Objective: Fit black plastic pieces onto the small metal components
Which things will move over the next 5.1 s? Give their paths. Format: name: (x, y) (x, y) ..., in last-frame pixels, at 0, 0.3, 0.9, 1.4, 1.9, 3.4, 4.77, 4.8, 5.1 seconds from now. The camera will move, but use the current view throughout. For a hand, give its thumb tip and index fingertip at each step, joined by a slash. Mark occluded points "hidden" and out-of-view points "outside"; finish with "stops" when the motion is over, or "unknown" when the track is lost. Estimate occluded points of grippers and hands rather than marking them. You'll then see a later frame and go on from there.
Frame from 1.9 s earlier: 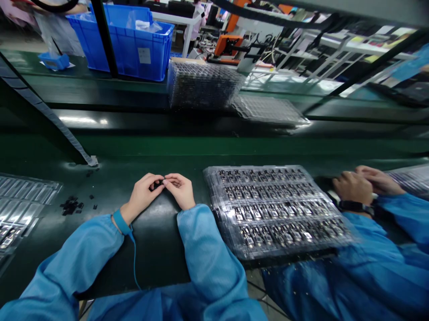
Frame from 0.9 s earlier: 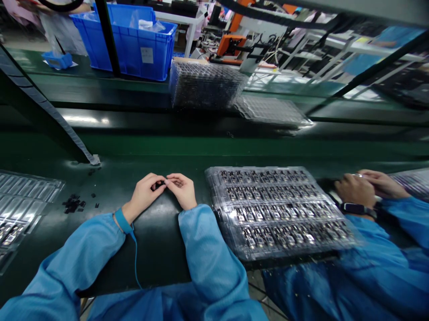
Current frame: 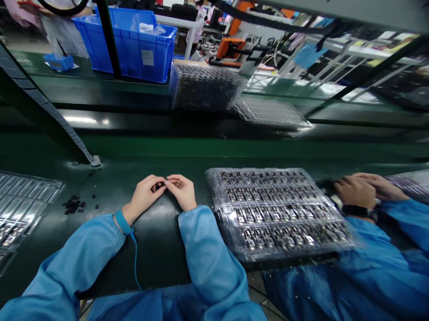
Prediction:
small metal component: hidden hidden hidden hidden hidden hidden (172, 173) (170, 174) (158, 185)
left hand: (164, 186)/(166, 183) (164, 186)/(166, 183) (164, 186)/(166, 184) (164, 186)/(166, 184) (164, 186)/(165, 184) (165, 169)/(166, 165) (169, 178)/(172, 169) (167, 180)/(171, 172) (155, 190)/(161, 180)
right hand: (165, 182)/(167, 178) (165, 182)/(167, 178) (165, 183)/(167, 178) (165, 183)/(167, 178) (164, 183)/(167, 178) (183, 173)/(183, 171) (173, 177)/(178, 173) (170, 178)/(175, 174) (160, 185)/(167, 180)

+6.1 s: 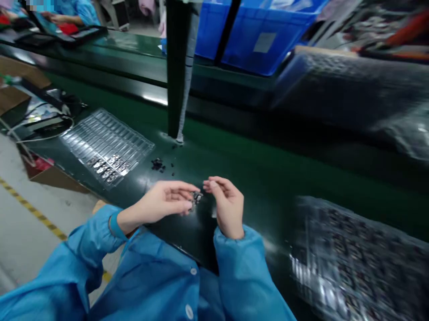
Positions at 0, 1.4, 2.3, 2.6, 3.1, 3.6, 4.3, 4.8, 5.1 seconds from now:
small metal component: (197, 197) (113, 163) (118, 156) stops
bunch of small black plastic pieces: (158, 165) (158, 165) (156, 165) (154, 162) (160, 165) (168, 172) (172, 171) (197, 182) (214, 187)
left hand: (192, 206)/(196, 191) (113, 161)/(113, 162) (127, 198)/(127, 195) (125, 191)/(126, 186) (131, 181)/(131, 174) (172, 174)/(166, 163) (169, 174)/(170, 172) (196, 184)/(199, 183) (214, 189)/(216, 180)
right hand: (209, 181)/(208, 178) (136, 186)/(134, 182) (153, 172)/(157, 157) (151, 165)/(156, 160) (163, 168)/(163, 166) (185, 177)/(184, 170) (178, 170)/(178, 171) (212, 179)/(211, 181) (227, 191)/(227, 193)

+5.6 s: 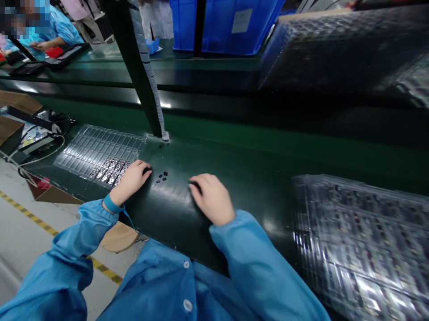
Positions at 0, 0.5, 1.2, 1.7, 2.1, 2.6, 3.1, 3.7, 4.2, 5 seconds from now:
bunch of small black plastic pieces: (195, 185) (205, 183) (205, 183) (215, 184) (211, 184) stops
left hand: (151, 171)/(151, 168) (156, 181)/(159, 180) (192, 179)/(196, 181) (211, 180)/(209, 180) (213, 174)/(215, 176) (214, 175)/(215, 178) (214, 174)/(217, 174) (217, 171)/(222, 170) (216, 174)/(222, 171) (217, 176)/(221, 173)
right hand: (192, 184)/(190, 181) (165, 178)/(163, 179) (223, 182)/(217, 179) (227, 180)/(223, 177) (230, 175)/(227, 172) (236, 174)/(238, 170) (236, 174)/(241, 166) (222, 170)/(228, 162) (220, 173)/(226, 166) (222, 177)/(225, 166)

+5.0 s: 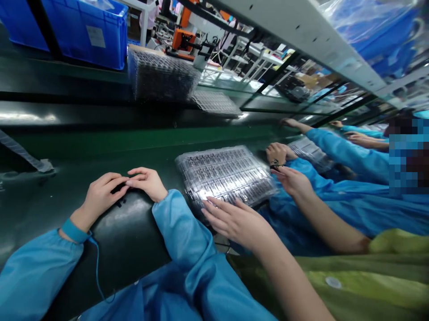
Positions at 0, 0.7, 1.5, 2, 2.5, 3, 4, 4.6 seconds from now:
small metal component: hidden hidden hidden hidden hidden hidden (143, 123) (131, 124)
left hand: (125, 186)/(127, 181) (125, 187)/(128, 182) (125, 186)/(127, 182) (125, 187)/(127, 182) (125, 186)/(127, 182) (125, 186)/(127, 182) (129, 156)/(124, 155) (141, 127)/(139, 124)
right hand: (127, 185)/(128, 173) (126, 185)/(129, 173) (127, 185)/(129, 174) (127, 185)/(129, 173) (127, 185)/(129, 173) (127, 185)/(128, 174) (141, 169)/(144, 166) (143, 167)/(144, 166)

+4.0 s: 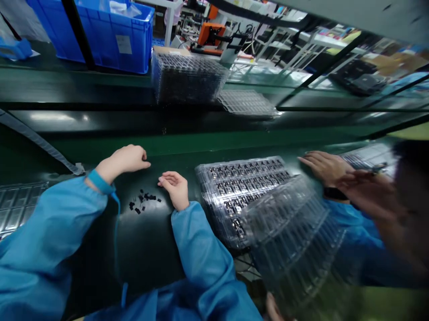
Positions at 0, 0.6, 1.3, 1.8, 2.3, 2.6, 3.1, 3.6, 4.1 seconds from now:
small metal component: (164, 131) (152, 134) (132, 139) (125, 192) (147, 187) stops
left hand: (149, 165)/(145, 162) (162, 132)/(160, 129) (138, 147)/(136, 136) (131, 197)/(129, 184) (145, 191)/(148, 181) (145, 192)/(149, 183) (147, 193)/(152, 183) stops
right hand: (160, 179)/(163, 175) (162, 177)/(163, 175) (159, 178)/(161, 175) (158, 179)/(159, 175) (149, 188)/(154, 181) (146, 190)/(151, 183) (149, 188)/(153, 182) stops

